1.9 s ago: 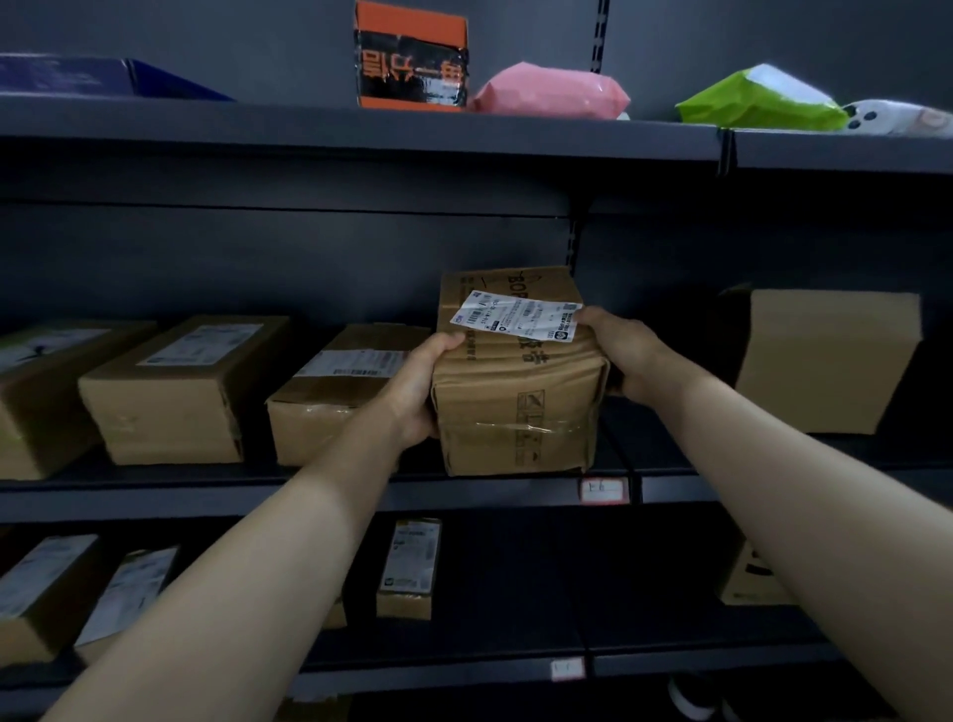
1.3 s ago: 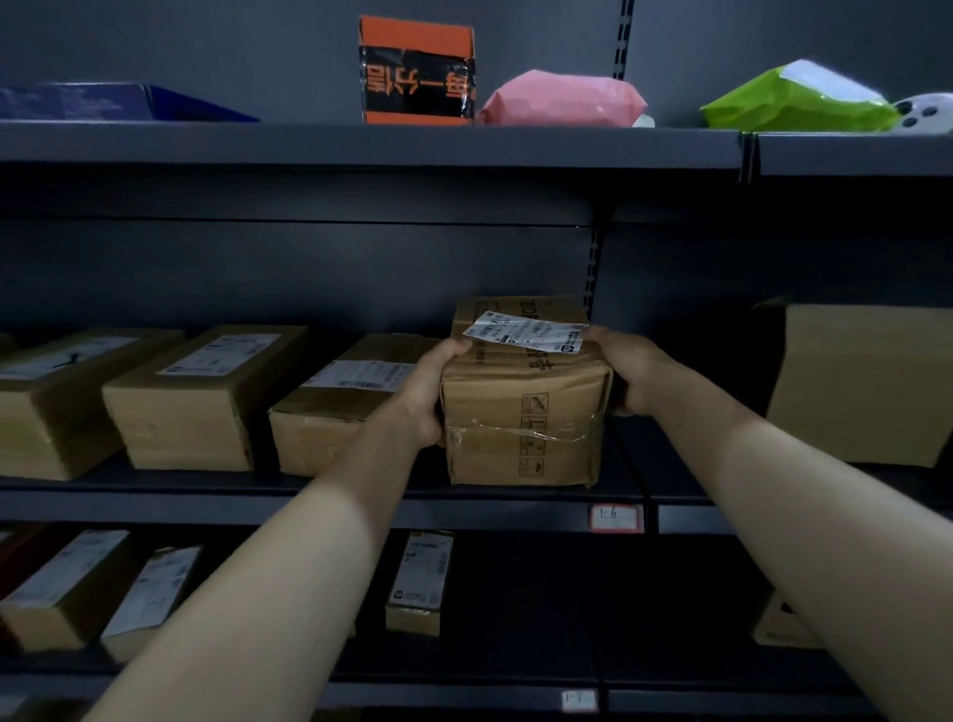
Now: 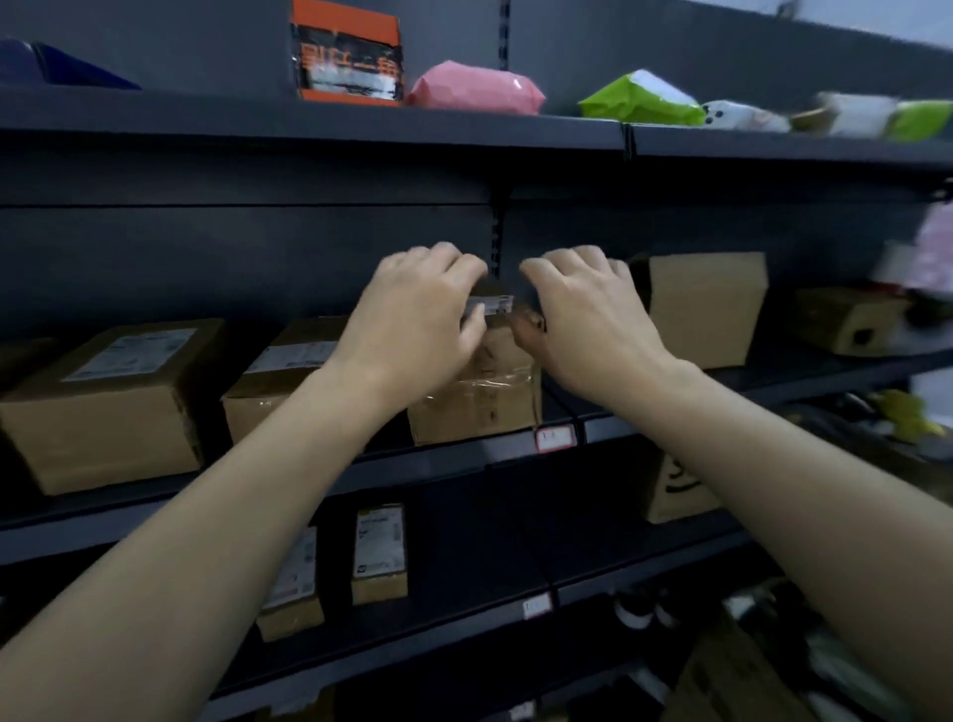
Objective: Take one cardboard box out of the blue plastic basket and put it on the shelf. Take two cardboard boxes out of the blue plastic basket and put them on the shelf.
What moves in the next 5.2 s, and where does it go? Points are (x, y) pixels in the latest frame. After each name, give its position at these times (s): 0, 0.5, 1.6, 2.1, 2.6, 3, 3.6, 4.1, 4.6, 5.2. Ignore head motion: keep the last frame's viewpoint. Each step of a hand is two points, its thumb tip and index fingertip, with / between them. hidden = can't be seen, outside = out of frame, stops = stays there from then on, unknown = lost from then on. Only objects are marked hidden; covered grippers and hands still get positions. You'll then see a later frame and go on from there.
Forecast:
left hand: (482, 296)/(482, 260) (684, 434)/(687, 369) unknown
right hand: (511, 305)/(523, 261) (811, 516)/(906, 387) unknown

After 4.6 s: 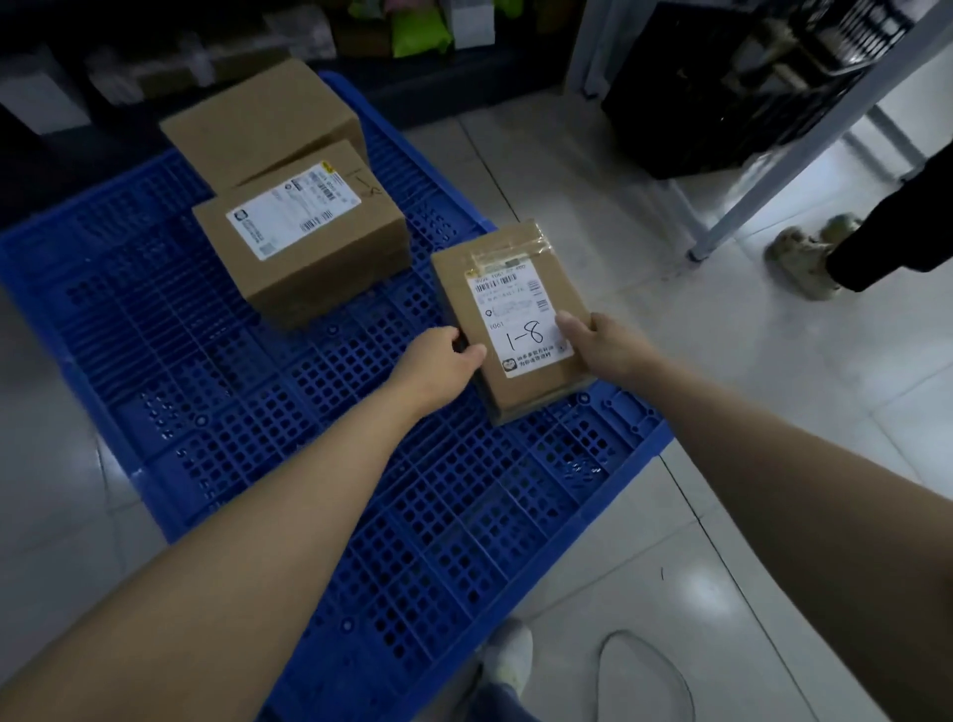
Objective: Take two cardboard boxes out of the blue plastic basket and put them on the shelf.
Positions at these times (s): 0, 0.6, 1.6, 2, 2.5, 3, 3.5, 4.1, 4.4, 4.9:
small taped cardboard box with 1-8 written on its label: (514, 320) (510, 326) (451, 218) (441, 236) (461, 278) (460, 237) outside hidden hidden hidden
small cardboard box with 1-8 written above its label: (304, 234) (304, 234) (305, 227) (306, 266) (317, 296) (279, 255) outside hidden hidden hidden
left hand: (484, 345)/(478, 361) (448, 345)/(462, 353) (269, 238)/(219, 193) (287, 263)/(271, 255) (271, 285)/(282, 288) (207, 243)/(221, 236) unknown
right hand: (556, 314)/(564, 332) (542, 313)/(532, 334) (433, 188)/(479, 230) (418, 207)/(468, 245) (464, 258)/(465, 276) (454, 227)/(492, 244) outside unknown

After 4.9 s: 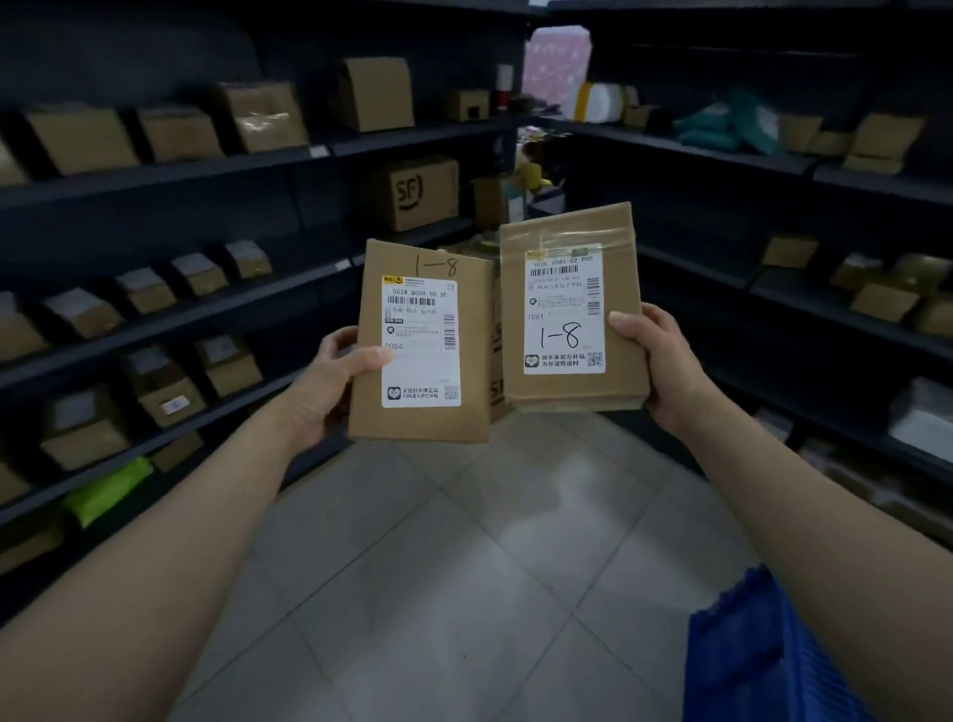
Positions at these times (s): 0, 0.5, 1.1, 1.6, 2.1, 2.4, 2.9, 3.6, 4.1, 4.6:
small taped cardboard box with 1-8 written on its label: (572, 310) (472, 227) (409, 205) (359, 199) (355, 182) (341, 201) (293, 252) (293, 282) (296, 288) (301, 290)
small cardboard box with 1-8 written above its label: (423, 342) (345, 298) (261, 310) (251, 286) (260, 277) (256, 306) (257, 345) (272, 336) stops
left hand: (394, 358)/(372, 331) (332, 312)/(288, 302) (249, 313)/(204, 321) (242, 287)/(208, 302) (255, 279)/(224, 295) (250, 310)/(223, 325) (249, 346)/(230, 361) (266, 334)/(253, 351) (269, 332)/(256, 345) (270, 335)/(264, 340)
right hand: (608, 319)/(621, 308) (486, 243)/(495, 243) (416, 235)/(424, 234) (380, 235)/(390, 236) (362, 223)/(368, 224) (349, 247)/(354, 256) (325, 303)/(332, 312) (315, 311)/(321, 320) (313, 311)/(313, 318) (317, 307)/(316, 313)

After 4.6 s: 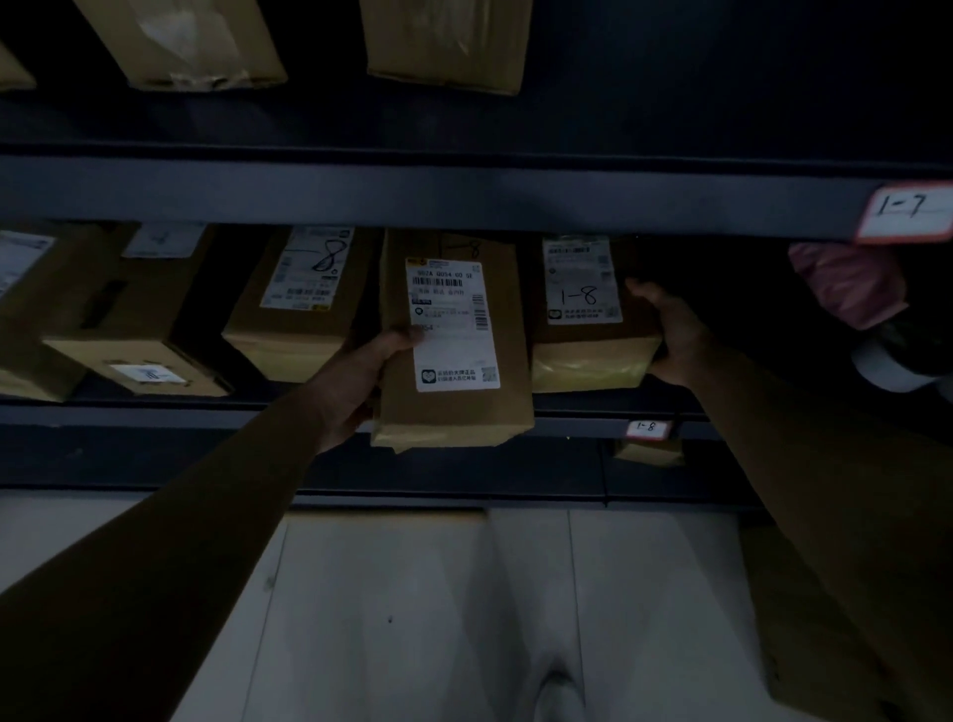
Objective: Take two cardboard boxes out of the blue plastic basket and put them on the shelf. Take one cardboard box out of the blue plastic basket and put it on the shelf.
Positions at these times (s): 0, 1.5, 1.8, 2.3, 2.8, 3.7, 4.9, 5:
small cardboard box with 1-8 written above its label: (453, 336) (465, 318) (439, 318) (439, 318) hidden hidden hidden hidden
left hand: (421, 333)/(417, 321) (427, 301)/(415, 289) (474, 333)/(486, 328) unknown
right hand: (621, 280)/(605, 292) (554, 348)/(542, 333) (627, 284)/(589, 265) unknown

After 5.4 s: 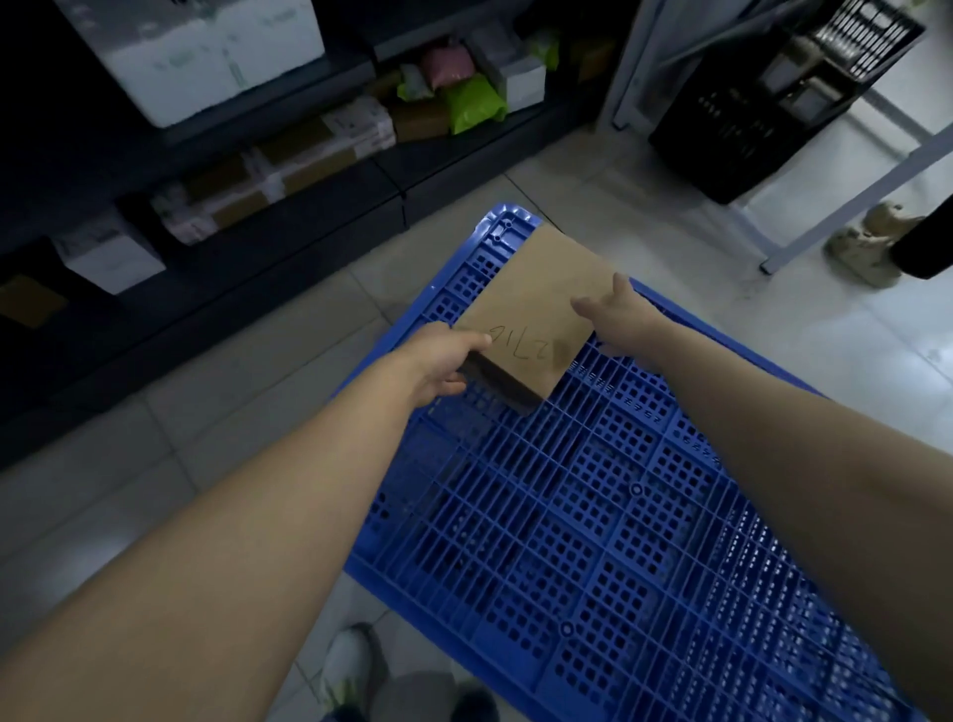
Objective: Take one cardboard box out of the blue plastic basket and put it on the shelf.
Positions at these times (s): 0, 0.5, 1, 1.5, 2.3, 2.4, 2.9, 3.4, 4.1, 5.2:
cardboard box marked 1-7: (536, 314) (574, 303) (628, 315) (616, 310) (549, 211) (526, 231) (194, 386) hidden hidden hidden
left hand: (493, 340)/(456, 330) (530, 345)/(547, 305) (579, 367)/(591, 325) (565, 339)/(576, 314) (479, 123)/outside (460, 124)/outside unknown
right hand: (575, 294)/(615, 272) (569, 259)/(586, 316) (625, 300)/(671, 330) (653, 326)/(654, 340) (666, 184)/(635, 165) (618, 179)/(595, 100) unknown

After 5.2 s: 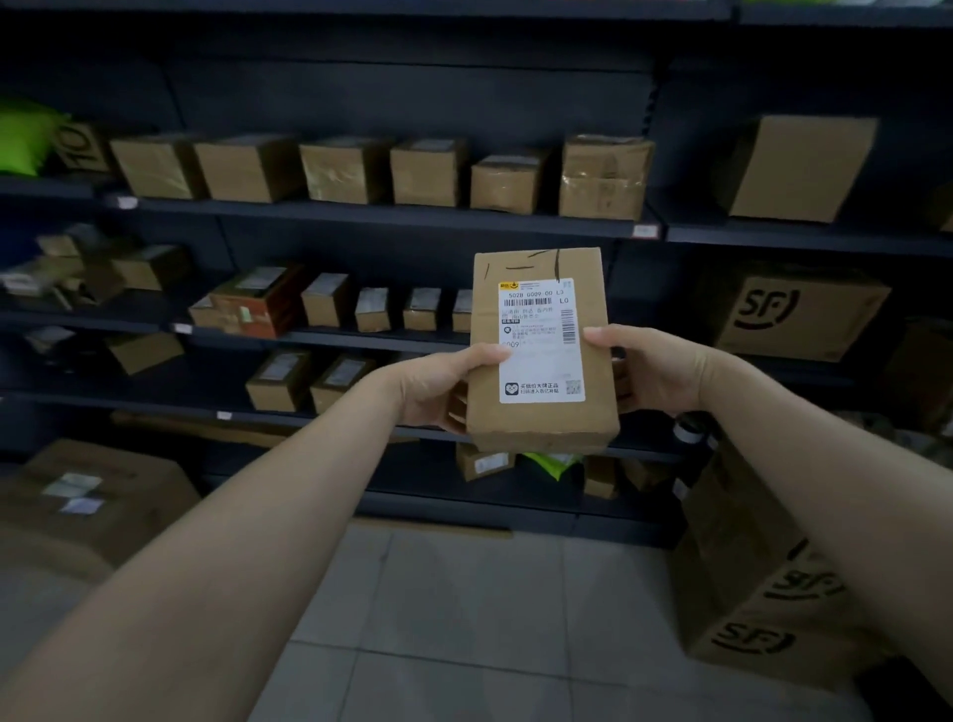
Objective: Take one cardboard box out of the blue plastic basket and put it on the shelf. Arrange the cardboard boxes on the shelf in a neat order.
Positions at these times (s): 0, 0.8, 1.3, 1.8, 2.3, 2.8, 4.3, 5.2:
cardboard box marked 1-7: (541, 350) (513, 332) (562, 314) (592, 299) (586, 297) (583, 299) (558, 276) (558, 276)
left hand: (513, 353)/(512, 371) (496, 331)/(490, 351) (551, 301)/(544, 332) (578, 285)/(575, 311) (569, 294)/(570, 307) (565, 298)/(567, 307) (470, 170)/(468, 153) (393, 112)/(385, 89)
right hand: (587, 339)/(566, 351) (540, 325)/(529, 347) (587, 306)/(578, 328) (612, 289)/(602, 306) (603, 289)/(594, 304) (600, 296)/(592, 308) (510, 181)/(521, 154) (458, 136)/(462, 98)

